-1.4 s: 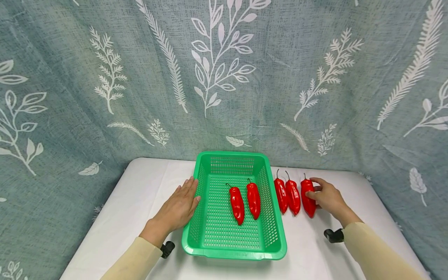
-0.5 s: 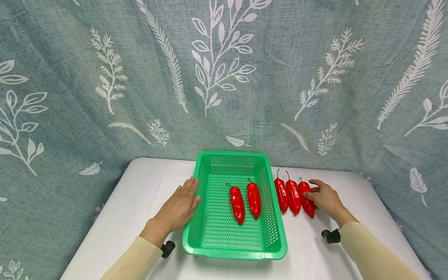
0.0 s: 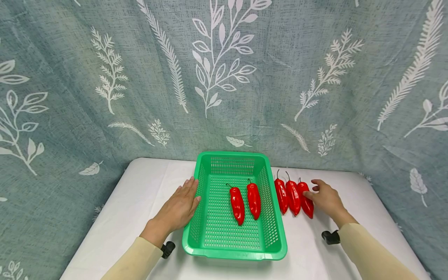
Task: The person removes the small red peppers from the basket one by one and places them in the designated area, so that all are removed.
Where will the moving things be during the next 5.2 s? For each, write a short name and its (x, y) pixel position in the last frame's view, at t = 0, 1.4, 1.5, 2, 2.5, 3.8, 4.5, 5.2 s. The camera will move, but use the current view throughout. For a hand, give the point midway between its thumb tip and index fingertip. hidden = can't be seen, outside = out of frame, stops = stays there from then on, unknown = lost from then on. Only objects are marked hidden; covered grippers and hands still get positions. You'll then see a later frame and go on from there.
small red pepper: (237, 205) (237, 205) (237, 205) (237, 206) (233, 207) (232, 192) (234, 189) (238, 187)
right hand: (311, 186) (246, 179) (244, 182) (238, 190) (233, 193) (234, 181) (237, 177) (241, 174)

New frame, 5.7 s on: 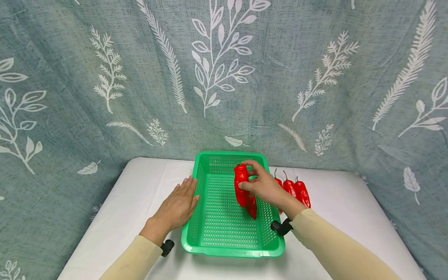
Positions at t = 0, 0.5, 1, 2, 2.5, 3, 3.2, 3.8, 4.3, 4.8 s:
small red pepper: (242, 185) (248, 183) (253, 180) (270, 179) (286, 175) (306, 178) (313, 180) (318, 190) (318, 193) (317, 197)
right hand: (244, 172) (250, 169) (256, 167) (274, 165) (289, 161) (309, 165) (315, 168) (321, 178) (320, 182) (318, 184)

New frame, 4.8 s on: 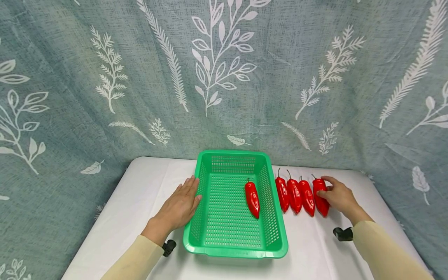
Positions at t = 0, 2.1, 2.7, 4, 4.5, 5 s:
small red pepper: (252, 199) (252, 199) (252, 199) (252, 199) (252, 199) (243, 206)
right hand: (323, 184) (324, 186) (324, 184) (248, 172) (245, 181) (237, 186)

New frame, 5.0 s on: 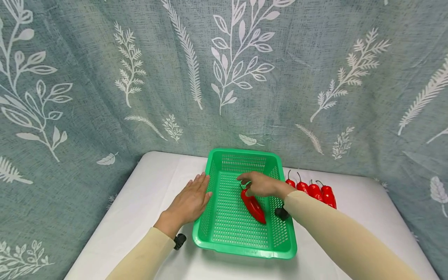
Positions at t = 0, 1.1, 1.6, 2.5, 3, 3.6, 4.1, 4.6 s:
small red pepper: (253, 206) (242, 203) (242, 194) (251, 190) (258, 187) (270, 183) (283, 180) (301, 180)
right hand: (247, 186) (241, 193) (242, 184) (251, 178) (260, 174) (272, 170) (286, 166) (303, 166)

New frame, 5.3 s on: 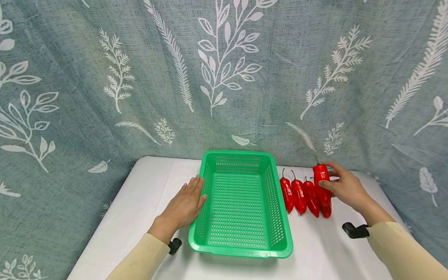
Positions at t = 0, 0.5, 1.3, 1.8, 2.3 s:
small red pepper: (322, 184) (336, 192) (341, 203) (339, 202) hidden
right hand: (322, 171) (338, 180) (343, 190) (341, 190) unknown

